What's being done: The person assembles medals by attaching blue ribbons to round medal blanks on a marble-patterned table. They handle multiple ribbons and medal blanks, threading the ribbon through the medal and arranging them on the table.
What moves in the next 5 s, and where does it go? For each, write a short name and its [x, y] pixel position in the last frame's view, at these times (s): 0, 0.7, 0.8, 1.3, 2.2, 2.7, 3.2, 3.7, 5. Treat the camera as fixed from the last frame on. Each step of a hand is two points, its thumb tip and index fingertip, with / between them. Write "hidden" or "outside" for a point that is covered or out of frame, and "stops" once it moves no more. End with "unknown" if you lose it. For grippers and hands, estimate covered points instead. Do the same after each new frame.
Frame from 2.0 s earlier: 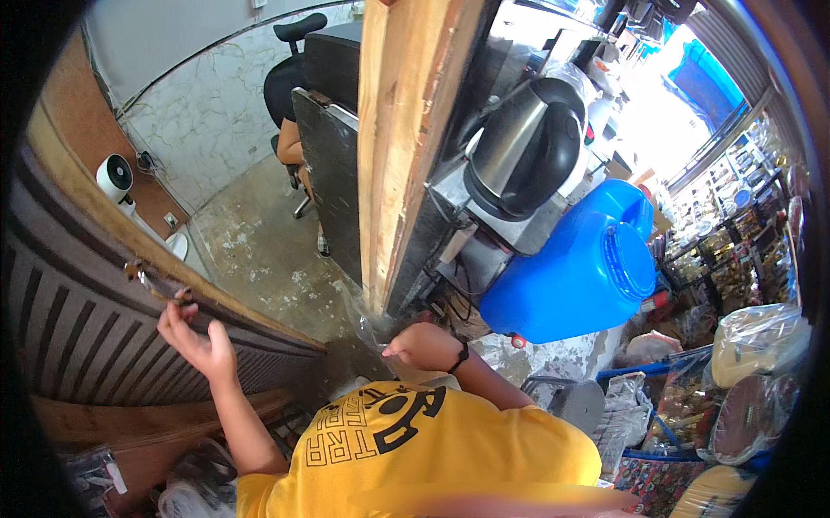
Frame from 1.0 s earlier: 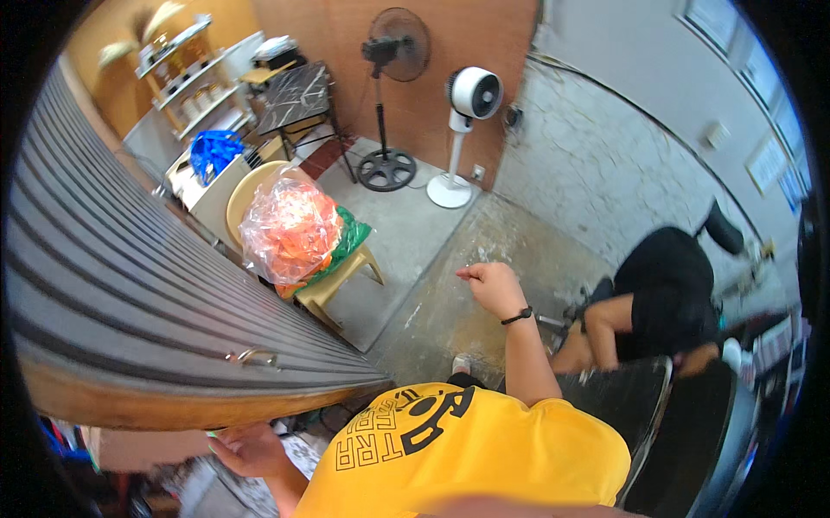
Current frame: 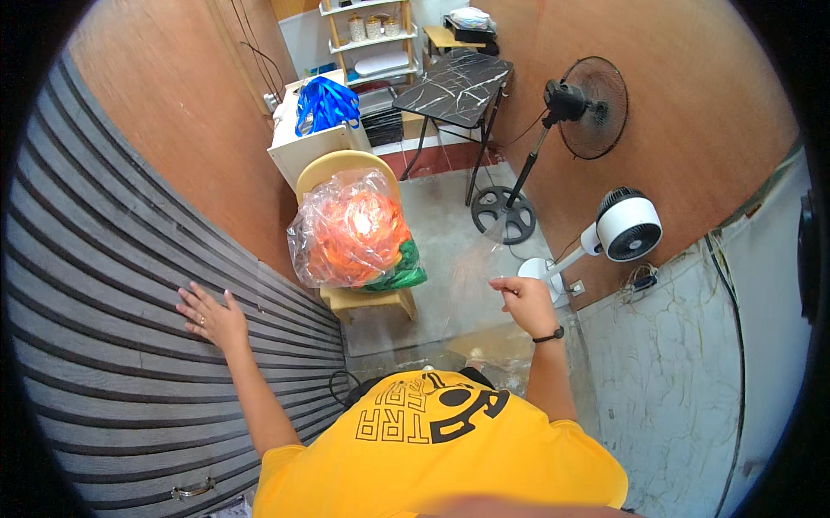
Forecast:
grey slatted door: [156, 343] [191, 374] [192, 376] [207, 401] [200, 404] [224, 284] [224, 284] [224, 284] hidden
flat clear plastic bag: [480, 278] [510, 233] [509, 224] [515, 209] [494, 145] [432, 61] [383, 47] [315, 98] [443, 97]
left hand: [226, 292]/[191, 279] [212, 352]/[178, 344] [211, 359]/[175, 352] [209, 384]/[169, 384] [195, 417]/[169, 444] [341, 130]/[324, 135] [360, 59]/[359, 63] [303, 104]/[300, 111] [422, 99]/[423, 97]
right hand: [507, 291]/[494, 284] [530, 225]/[519, 226] [529, 217]/[517, 216] [531, 200]/[520, 202] [504, 136]/[494, 137] [458, 64]/[439, 56] [432, 32]/[425, 24] [439, 47]/[435, 43] [469, 96]/[469, 94]

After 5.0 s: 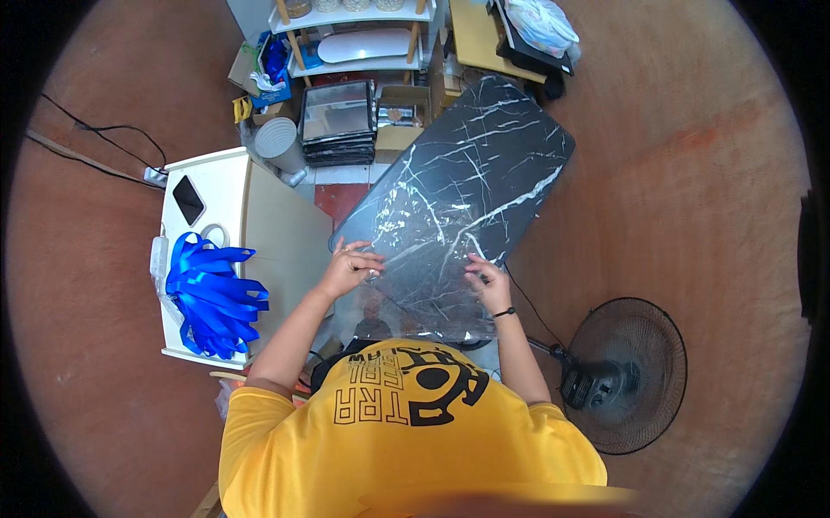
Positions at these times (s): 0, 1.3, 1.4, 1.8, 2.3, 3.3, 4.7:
flat clear plastic bag: [418, 272] [424, 252] [423, 255] [427, 236] stops
left hand: [376, 274]/[380, 269] [374, 276]/[374, 274] [376, 277]/[375, 275] [378, 258]/[374, 263] [425, 242]/[425, 218] [428, 242]/[423, 218] [426, 216]/[430, 197]
right hand: [467, 277]/[468, 268] [469, 278]/[468, 277] [469, 278]/[468, 276] [466, 260]/[464, 272] [465, 261]/[469, 268] unknown

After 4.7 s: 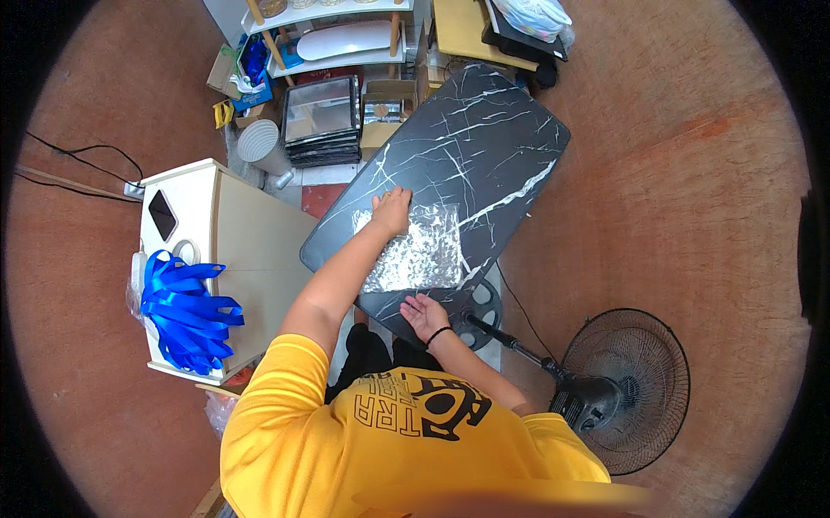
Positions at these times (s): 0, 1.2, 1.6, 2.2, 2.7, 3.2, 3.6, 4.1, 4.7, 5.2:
flat clear plastic bag: [410, 247] [406, 252] [410, 250] [406, 251] [410, 244] [377, 246] [298, 198] [237, 191] [201, 215] [196, 202]
left hand: [405, 221]/[409, 200] [369, 279]/[367, 277] [376, 253]/[365, 266] [377, 251]/[365, 260] [386, 240]/[362, 242] [363, 250]/[357, 246] [199, 201]/[178, 200] [180, 205]/[161, 206] [203, 191]/[178, 189] [273, 329]/[242, 314]
right hand: [421, 293]/[420, 291] [440, 281]/[439, 274] [442, 264]/[451, 260] [410, 259]/[426, 231] [413, 258]/[428, 232] [392, 255]/[396, 216] [314, 201]/[313, 192] [242, 179]/[235, 165] [238, 209]/[234, 192] [286, 263]/[300, 268]

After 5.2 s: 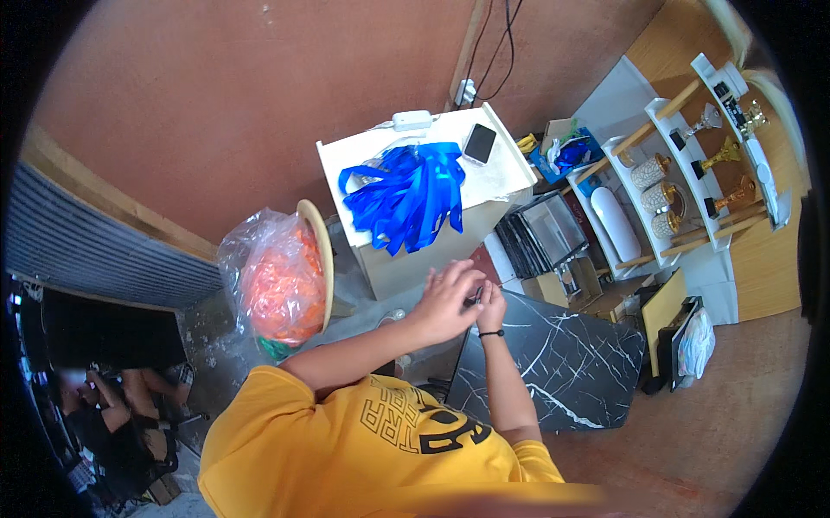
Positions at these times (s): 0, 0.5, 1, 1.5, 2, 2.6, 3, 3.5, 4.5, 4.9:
bunch of medals with blue ribbons: [406, 194] [406, 194] [406, 194] [406, 194] [406, 194] [403, 204] [406, 211] [414, 210] [415, 202] [427, 191]
crinkled clear plastic wrapper: [388, 166] [388, 166] [388, 166] [388, 166] [388, 166] [388, 166] [388, 166] [388, 166] [381, 182] [382, 182]
left hand: [476, 309]/[478, 275] [292, 303]/[278, 283] [300, 274]/[286, 257] [347, 249]/[332, 235] [347, 252]/[335, 237] [361, 256]/[346, 245] [370, 188]/[359, 172] [422, 257]/[413, 252] [355, 200]/[376, 207] [374, 189]/[389, 188]
right hand: [487, 281]/[480, 291] [494, 238]/[487, 252] [457, 169]/[458, 173] [418, 166]/[422, 157] [429, 164]/[432, 165] [423, 180]/[415, 159] [425, 204]/[424, 191] [416, 197]/[416, 185] [391, 159]/[387, 159] [405, 148]/[398, 147]

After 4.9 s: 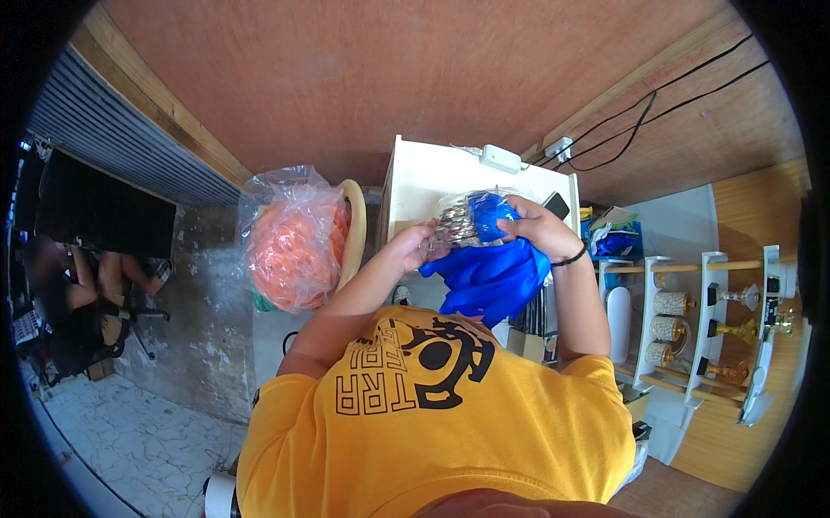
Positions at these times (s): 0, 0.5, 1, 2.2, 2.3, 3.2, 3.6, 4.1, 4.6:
bunch of medals with blue ribbons: [486, 255] [549, 271] [553, 347] [491, 499] [491, 499] [496, 490] [494, 487] [489, 491] [490, 499]
crinkled clear plastic wrapper: [447, 223] [421, 180] [443, 178] [439, 164] stops
left hand: [434, 217]/[448, 221] [379, 175]/[386, 174] [409, 186]/[392, 157] [504, 444]/[507, 458] [501, 447]/[504, 458] [506, 443]/[510, 445] [498, 451]/[507, 445] [467, 456]/[500, 453] [469, 467]/[500, 465]
right hand: [495, 220]/[486, 209] [591, 244]/[578, 218] [603, 344]/[602, 320] [509, 514]/[515, 499] [508, 516]/[513, 501] [510, 509]/[516, 497] [509, 505]/[515, 495] outside/[503, 512] outside

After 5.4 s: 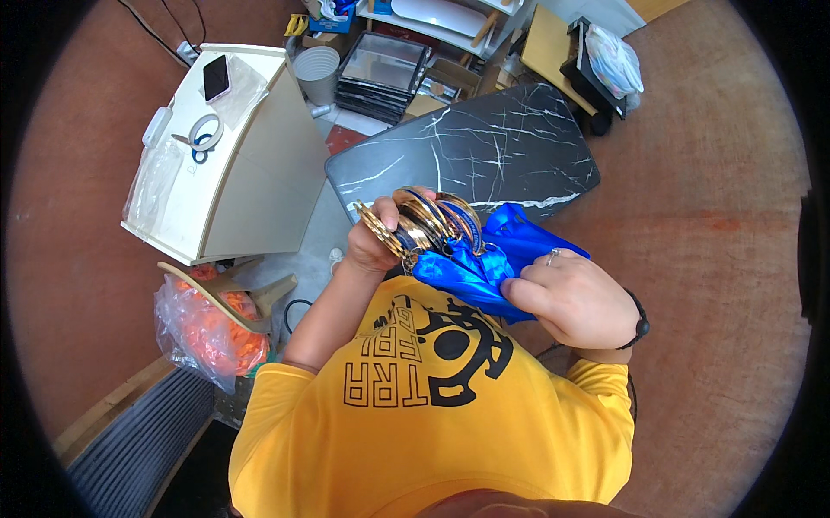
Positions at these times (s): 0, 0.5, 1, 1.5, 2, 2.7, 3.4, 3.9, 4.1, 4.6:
bunch of medals with blue ribbons: [467, 256] [468, 255] [464, 260] [457, 235] [422, 236] [188, 188] [185, 192] [193, 191] stops
left hand: [369, 216]/[380, 230] [371, 244]/[376, 227] [373, 250]/[372, 225] [390, 234]/[416, 204] [369, 243]/[383, 218] [142, 188]/[161, 165] [156, 186]/[169, 172] [169, 181]/[171, 173] [169, 181]/[170, 176] [164, 182]/[166, 185]
right hand: [527, 303]/[522, 296] [532, 301]/[493, 277] [528, 298]/[488, 248] [509, 242]/[476, 208] [457, 233]/[450, 228] [212, 185]/[210, 181] [202, 196]/[202, 193] [202, 198]/[203, 192] [201, 198]/[202, 192] [208, 196]/[209, 186]

